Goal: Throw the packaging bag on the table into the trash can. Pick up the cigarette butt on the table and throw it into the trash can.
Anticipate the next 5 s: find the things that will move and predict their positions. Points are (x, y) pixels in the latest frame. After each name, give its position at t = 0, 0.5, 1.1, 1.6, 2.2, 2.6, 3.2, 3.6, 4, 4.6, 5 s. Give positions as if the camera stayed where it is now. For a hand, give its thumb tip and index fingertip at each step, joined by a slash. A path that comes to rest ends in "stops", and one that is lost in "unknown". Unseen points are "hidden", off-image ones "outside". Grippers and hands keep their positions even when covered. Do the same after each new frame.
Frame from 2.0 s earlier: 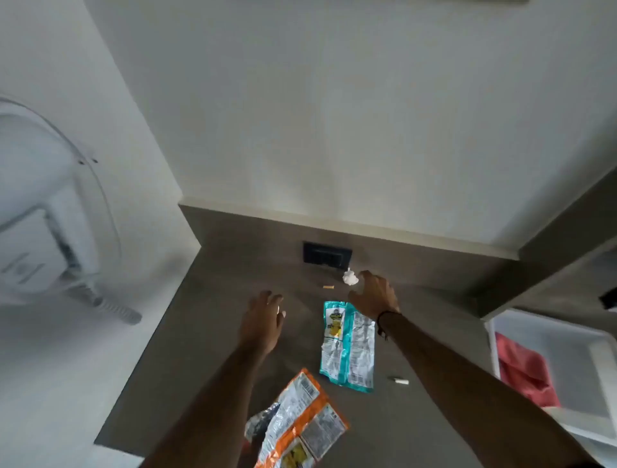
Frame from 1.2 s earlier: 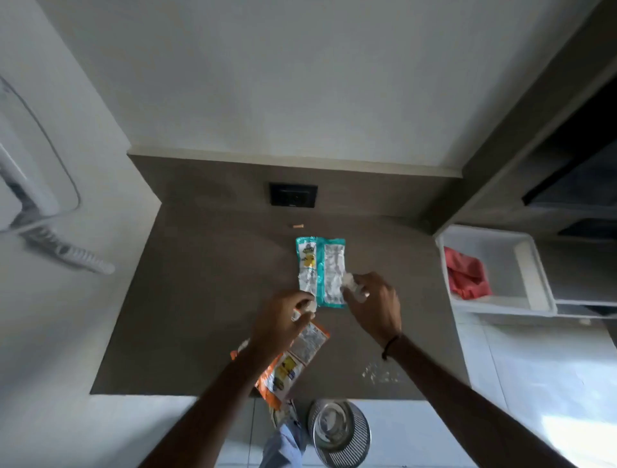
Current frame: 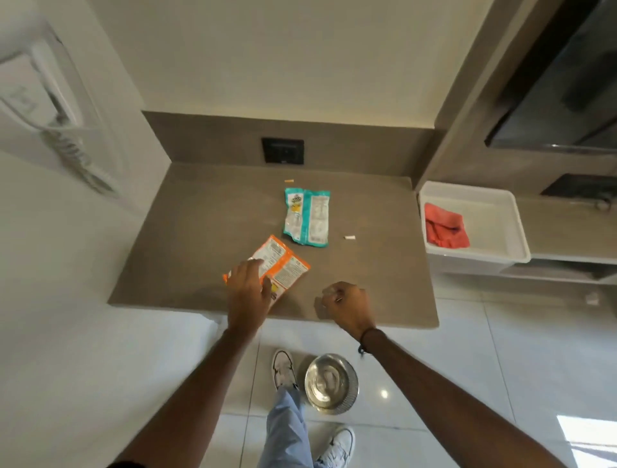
orange snack bag: (276, 267) (281, 256) (310, 227) (340, 293) (342, 377) (332, 382) stops
teal snack bag: (307, 216) (307, 216) (289, 229) (317, 273) (357, 357) (343, 359) hidden hidden hidden hidden hidden
white cigarette butt: (350, 237) (350, 237) (350, 237) (350, 237) (350, 237) (350, 237) (350, 237) (355, 231) (350, 240) (367, 347) hidden
left hand: (267, 274)/(262, 267) (266, 233)/(268, 225) (296, 219)/(287, 208) (314, 276)/(319, 256) (320, 299)/(306, 273) (320, 295)/(306, 268) (303, 261)/(301, 251) (285, 190)/(289, 182) (293, 197)/(302, 193) (332, 345)/(336, 344) (332, 346)/(334, 343)
right hand: (328, 297)/(326, 299) (296, 240)/(297, 233) (315, 221)/(319, 216) (360, 268)/(356, 260) (367, 379)/(362, 375) (351, 383)/(354, 380) (357, 258)/(357, 249) (351, 238)/(348, 237) (351, 240)/(349, 238) (368, 348)/(366, 344) (376, 358)/(374, 349)

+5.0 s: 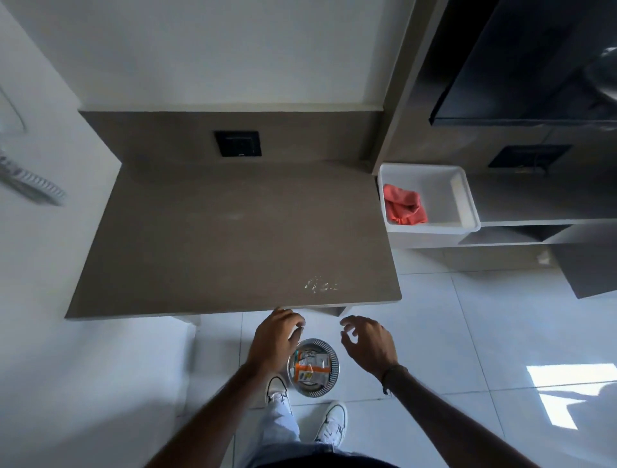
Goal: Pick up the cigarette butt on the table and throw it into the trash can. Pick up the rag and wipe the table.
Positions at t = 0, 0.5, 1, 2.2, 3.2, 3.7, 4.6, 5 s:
red rag: (405, 206) (405, 206) (410, 206) (364, 235) (361, 263) (361, 263) (356, 255) (330, 269)
round metal trash can: (313, 368) (313, 368) (313, 368) (313, 368) (313, 368) (310, 371) (286, 366) (293, 355)
left hand: (300, 328)/(302, 325) (344, 251)/(343, 226) (414, 199)/(411, 182) (350, 229)/(351, 216) (296, 381)/(287, 376) (289, 381)/(286, 385) (258, 372)/(256, 381) (262, 369)/(263, 373)
right hand: (343, 333)/(342, 325) (392, 251)/(399, 236) (425, 206)/(430, 200) (377, 226)/(375, 230) (338, 371)/(342, 372) (336, 381)/(336, 385) (362, 279)/(356, 240) (341, 278)/(338, 262)

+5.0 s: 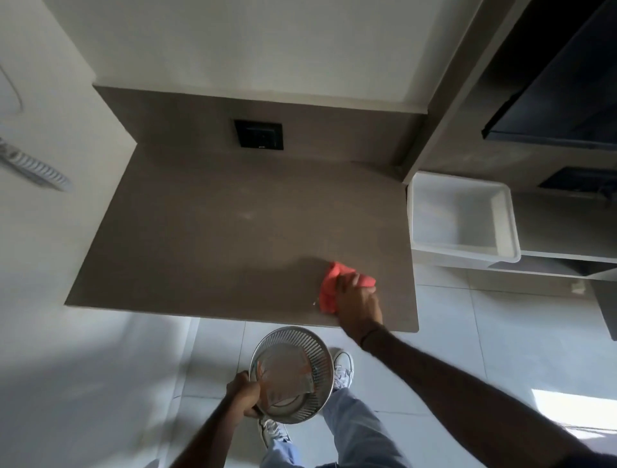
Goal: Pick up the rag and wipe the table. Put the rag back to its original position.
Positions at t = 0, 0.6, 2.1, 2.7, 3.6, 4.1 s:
red rag: (342, 287) (357, 288) (338, 279) (338, 279) (371, 263) (430, 222)
round metal trash can: (291, 374) (293, 370) (304, 376) (304, 383) (337, 370) hidden
left hand: (258, 385)/(258, 387) (260, 377)/(259, 376) (287, 387)/(285, 380) (287, 394)/(286, 375) (359, 277)/(370, 258) (419, 217)/(424, 206)
right hand: (354, 302)/(352, 282) (344, 294)/(363, 293) (329, 386)/(325, 378) (335, 390)/(332, 382) (380, 276)/(392, 271) (459, 215)/(467, 206)

